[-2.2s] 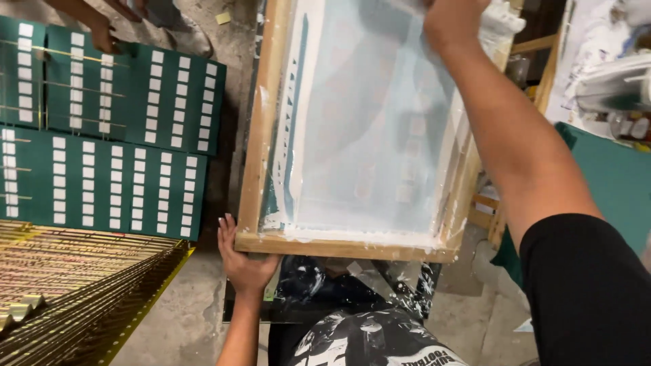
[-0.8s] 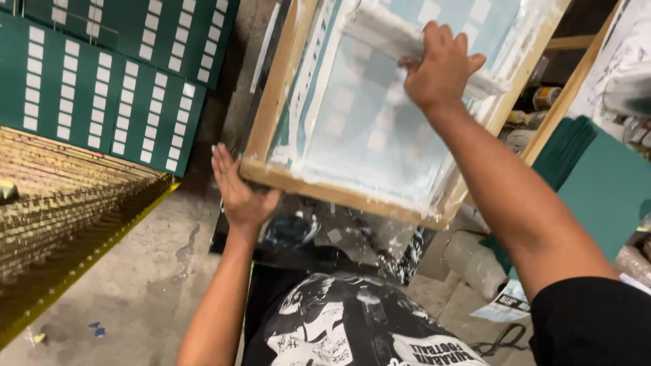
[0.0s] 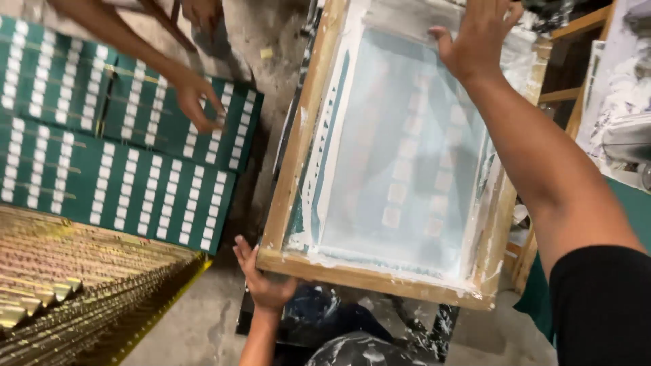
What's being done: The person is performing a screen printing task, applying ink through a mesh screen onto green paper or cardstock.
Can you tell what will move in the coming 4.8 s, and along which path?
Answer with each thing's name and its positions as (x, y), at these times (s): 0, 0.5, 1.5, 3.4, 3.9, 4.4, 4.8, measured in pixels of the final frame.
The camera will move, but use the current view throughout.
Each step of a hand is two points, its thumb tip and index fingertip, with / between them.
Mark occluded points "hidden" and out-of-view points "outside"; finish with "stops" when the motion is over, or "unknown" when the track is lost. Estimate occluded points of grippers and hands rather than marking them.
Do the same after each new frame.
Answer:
wooden screen printing frame: (402, 142) (440, 139) (500, 10) hidden hidden (362, 111) (349, 74)
ink-covered squeegee: (448, 22) outside outside hidden hidden outside outside
green cardstock sheet: (631, 208) (631, 208) (541, 285) (335, 165) (342, 190) stops
left hand: (299, 263)/(255, 245) (223, 300)/(135, 242) (400, 224)/(388, 221) (352, 169)/(330, 118) unknown
right hand: (446, 32)/outside outside outside outside outside outside outside

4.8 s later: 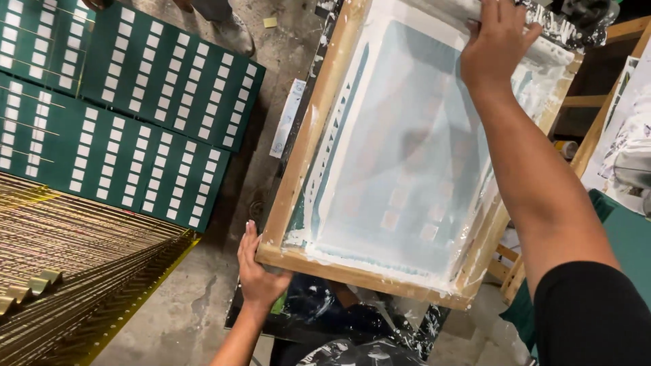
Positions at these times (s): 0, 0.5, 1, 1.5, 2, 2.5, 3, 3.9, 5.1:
wooden screen printing frame: (412, 142) (418, 150) (402, 186) (416, 164) (414, 139) (438, 200) (606, 136) hidden outside
ink-covered squeegee: (483, 22) (413, 208) (391, 295) (433, 170) (484, 22) outside stops
green cardstock sheet: (626, 234) (626, 234) (626, 234) (626, 234) (626, 234) (626, 234) (626, 234) (574, 277) (347, 230)
green cardstock sheet: hidden hidden hidden hidden hidden hidden hidden (573, 275) (339, 218)
left hand: (292, 257)/(260, 235) (291, 241)/(256, 224) (304, 247)/(244, 226) (296, 249)/(255, 231) (296, 256)/(257, 240) (300, 295)/(232, 268) (364, 199)/(305, 171) (489, 248)/(486, 235) (331, 263)/(333, 231)
right hand: (477, 30)/(481, 4) (411, 188)/(407, 170) (376, 252)/(380, 230) (412, 151)/(428, 133) (458, 34)/(480, 2) (580, 61)/(634, 25) outside outside (393, 247)/(395, 234)

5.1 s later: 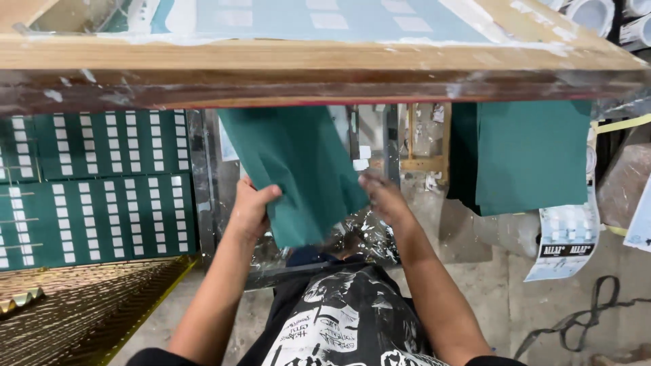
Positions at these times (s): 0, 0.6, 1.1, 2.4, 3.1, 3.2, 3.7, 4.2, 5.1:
green cardstock sheet: (295, 168) (339, 187) (414, 158) (363, 153) (487, 136) (489, 135) (494, 133) (505, 131) (460, 154)
green cardstock sheet: (295, 168) (348, 191) (462, 176) (406, 173) (532, 165) (535, 164) (526, 149) (542, 147) (492, 167)
left hand: (281, 188)/(280, 170) (314, 211)/(320, 199) (375, 242)/(369, 238) unknown
right hand: (361, 181)/(364, 173) (420, 226)/(419, 223) (636, 231)/(638, 223) (519, 203)/(520, 201) (589, 176)/(592, 168) (601, 175)/(603, 168) (626, 197)/(626, 190) (643, 203)/(650, 196) (532, 212)/(524, 212)

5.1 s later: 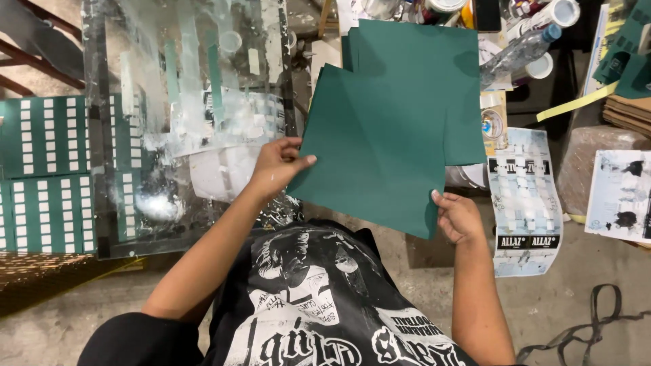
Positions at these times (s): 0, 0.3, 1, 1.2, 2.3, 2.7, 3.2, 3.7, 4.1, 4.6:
green cardstock sheet: (374, 147) (368, 148) (366, 153) (366, 150) (285, 140) (232, 161) (181, 138) (170, 134) (161, 117) (136, 153)
green cardstock sheet: (376, 147) (371, 147) (370, 153) (370, 149) (421, 143) (423, 144) (362, 144) (368, 102) (322, 76) (322, 76)
left hand: (312, 164)/(303, 143) (308, 205)/(300, 125) (309, 213)/(295, 169) (308, 199)/(293, 169) (240, 176)/(241, 178) (191, 209)/(185, 203) (135, 185)/(124, 170) (119, 143)/(108, 136) (177, 127)/(148, 108) (248, 147)/(249, 122)
right hand: (435, 192)/(429, 194) (436, 189)/(430, 190) (445, 189)/(444, 186) (447, 183)/(447, 182) (516, 147)/(523, 147) (519, 155)/(528, 154) (421, 191)/(425, 190) (426, 156)/(433, 157) (396, 142)/(440, 132) (410, 231)/(444, 225)

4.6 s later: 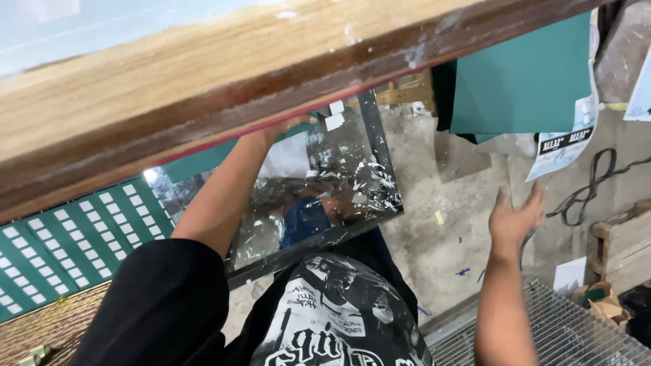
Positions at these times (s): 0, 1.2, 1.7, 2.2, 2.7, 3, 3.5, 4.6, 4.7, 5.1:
wooden screen printing frame: (224, 51) (224, 51) (224, 51) outside outside outside outside outside outside (254, 15)
ink-covered squeegee: hidden hidden hidden hidden hidden outside outside (281, 70) (282, 75) (283, 99)
green cardstock sheet: (214, 158) (227, 103) (227, 74) (200, 10) stops
green cardstock sheet: (524, 76) (524, 76) (524, 76) (524, 31) outside stops
left hand: (320, 121)/(310, 87) (332, 112)/(310, 47) (324, 109)/(314, 30) unknown
right hand: (500, 191)/(539, 183) (446, 290)/(468, 289) (465, 243)/(487, 233) (480, 95)/(487, 82) outside outside outside (304, 71)/(289, 60) (308, 73)/(289, 61) (297, 109)/(287, 84)

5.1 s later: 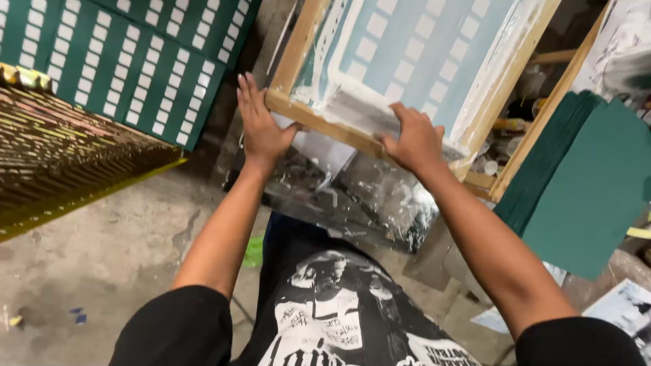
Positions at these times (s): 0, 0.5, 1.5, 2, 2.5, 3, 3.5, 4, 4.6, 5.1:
wooden screen printing frame: (412, 46) (418, 24) outside outside (481, 19) stops
ink-covered squeegee: (395, 120) (445, 20) outside stops
green cardstock sheet: (592, 188) (592, 188) (592, 188) (592, 188) (580, 197) (444, 125) (360, 67) (316, 67) (278, 66) (331, 46)
left hand: (311, 126)/(260, 84) (298, 126)/(264, 95) (281, 136)/(228, 95) outside (483, 186)/(461, 147) (344, 123)/(329, 106) (323, 34)/outside (355, 91)/(341, 51) (378, 118)/(382, 86) (394, 121)/(411, 74)
right hand: (382, 133)/(391, 110) (431, 34)/outside outside (533, 255)/(545, 247) (471, 326)/(472, 326) (452, 296)/(450, 294) (411, 299)/(413, 297) (380, 318)/(381, 321) (378, 319)/(379, 323) (369, 318)/(371, 321)

